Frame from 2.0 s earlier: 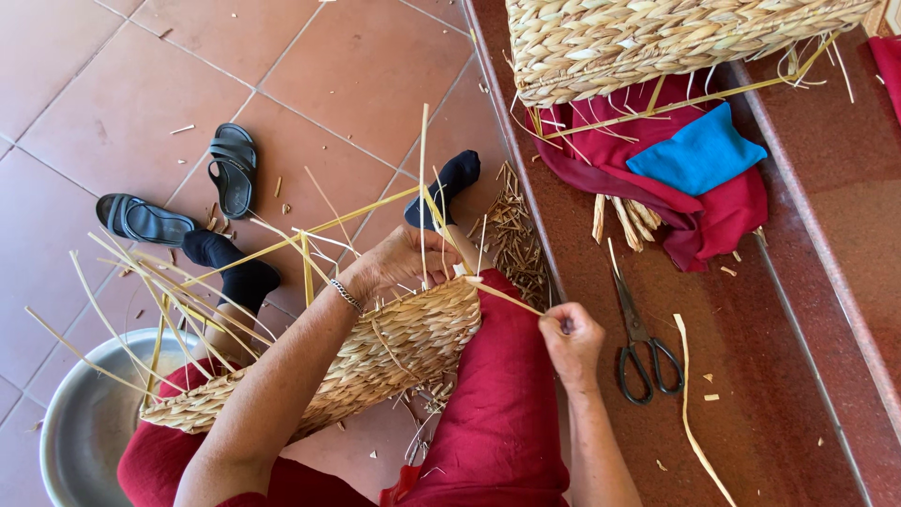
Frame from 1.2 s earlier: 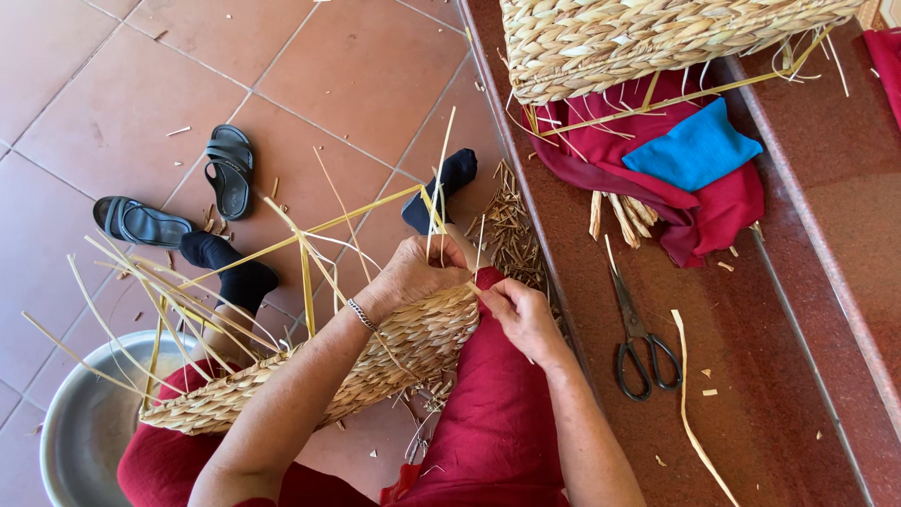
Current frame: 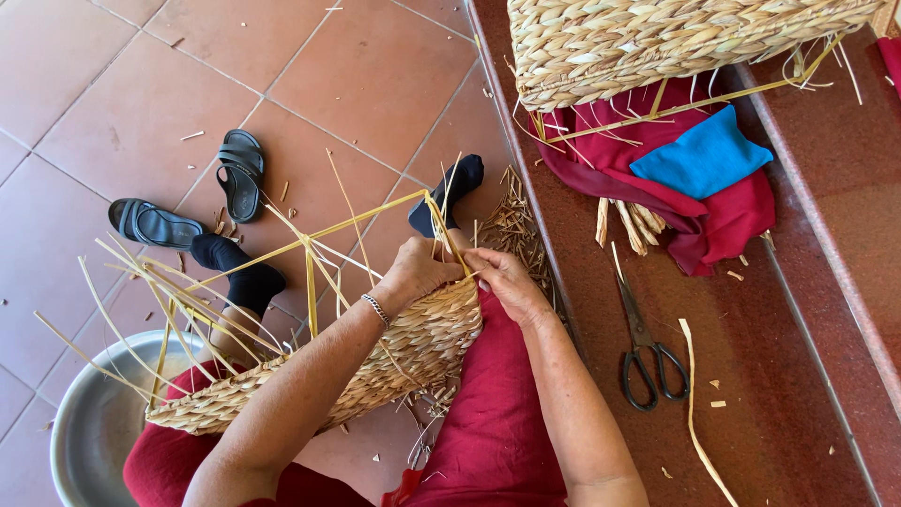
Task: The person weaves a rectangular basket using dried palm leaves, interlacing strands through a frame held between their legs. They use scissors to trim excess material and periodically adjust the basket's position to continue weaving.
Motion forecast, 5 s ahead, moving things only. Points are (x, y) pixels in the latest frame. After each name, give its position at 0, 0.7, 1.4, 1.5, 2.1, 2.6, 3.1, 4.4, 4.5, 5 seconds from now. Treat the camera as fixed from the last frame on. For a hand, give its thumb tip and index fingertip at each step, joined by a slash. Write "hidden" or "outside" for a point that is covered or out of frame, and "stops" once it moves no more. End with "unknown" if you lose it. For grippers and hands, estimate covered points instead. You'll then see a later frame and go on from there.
half-woven basket on yellow frame: (342, 352) (342, 354) (339, 357) (341, 356) (340, 354) (341, 352) (338, 355) (328, 354) (338, 350) (373, 333)
long tapered palm leaf strand: (458, 256) (449, 252) (474, 273) (480, 272) (466, 249) (461, 260) (485, 271) (519, 295) stops
left hand: (461, 271)/(448, 271) (457, 271)/(452, 264) (454, 273)/(468, 250) (461, 264)/(488, 234) (458, 253)/(464, 249) (454, 261)/(450, 252) (470, 300)/(463, 260) (457, 378)/(465, 363) (448, 405)/(458, 391) (424, 353)/(414, 337)
right hand: (469, 256)/(455, 257) (478, 262)/(475, 263) (497, 272)/(499, 259) (498, 267)/(496, 255) (479, 261)/(472, 252) (467, 273)/(455, 262) (509, 274)/(506, 282) (632, 328)/(617, 348) (643, 337)/(636, 340) (668, 365)/(691, 342)

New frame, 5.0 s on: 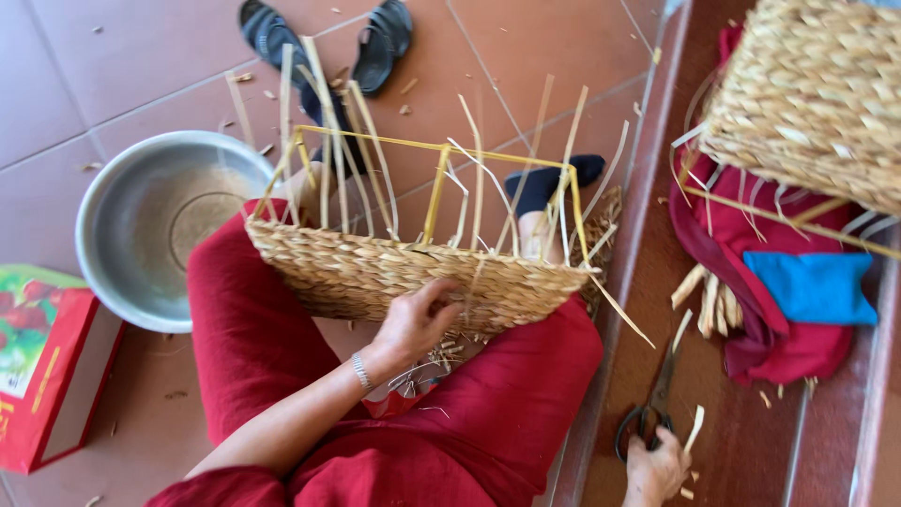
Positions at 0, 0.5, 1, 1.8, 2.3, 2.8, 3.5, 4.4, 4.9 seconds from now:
half-woven basket on yellow frame: (420, 265) (430, 268) (428, 268) (425, 266) (422, 266) (416, 262) (393, 260) stops
black scissors: (656, 403) (657, 413) (610, 397) (509, 359) (505, 355) (502, 345) (569, 405) (592, 362) (641, 398)
straight palm leaf strand: (472, 293) (473, 332) (455, 338) (452, 336) (448, 341) (442, 337) (435, 313) (436, 322) (425, 349)
short pale palm leaf scrap: (681, 330) (685, 357) (611, 333) hidden hidden hidden hidden hidden hidden
left hand: (457, 308)/(453, 289) (492, 296)/(484, 298) (483, 297)/(479, 304) (475, 306)/(472, 311) (468, 306)/(467, 313) (461, 299)/(460, 307) (423, 318)/(422, 323) (422, 329)/(420, 333) (412, 374)/(418, 350)
right hand: (633, 433)/(665, 426) (637, 408)/(674, 401) (653, 442)/(592, 388) (545, 378)/(501, 368) (538, 372)/(490, 364) (535, 361)/(477, 348) (518, 419)/(552, 396) (544, 354)/(548, 339) (610, 392)/(637, 399)

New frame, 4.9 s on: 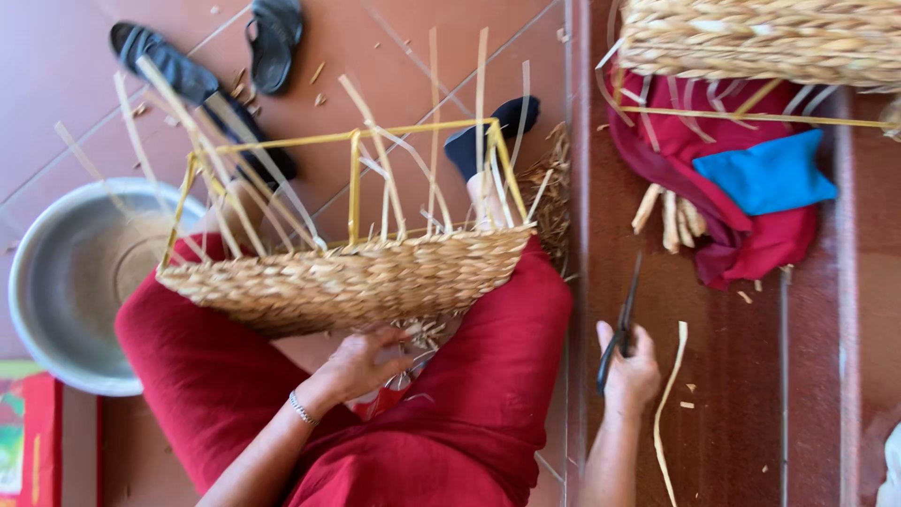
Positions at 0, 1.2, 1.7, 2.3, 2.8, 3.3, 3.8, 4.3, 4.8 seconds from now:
half-woven basket on yellow frame: (349, 261) (382, 232) (381, 197) (384, 221) (394, 222) (409, 215) (427, 208) (432, 209) (424, 224)
black scissors: (621, 332) (594, 370) stops
straight palm leaf strand: (405, 338) (366, 359) stops
left hand: (404, 363)/(405, 337) (232, 227)/(220, 227) (195, 141)/(211, 139) (192, 232)/(226, 215) (221, 216)/(244, 208) (238, 224)/(245, 212) (308, 226)/(278, 195) (314, 221)/(287, 193) (274, 223)/(273, 201)
right hand: (602, 327)/(630, 327) (539, 221)/(547, 215) (581, 185)/(583, 153) (583, 215)/(591, 188) (561, 229)/(572, 203) (591, 210)/(597, 182) (598, 218)/(605, 183) (602, 224)/(608, 192) (593, 239)/(601, 209)

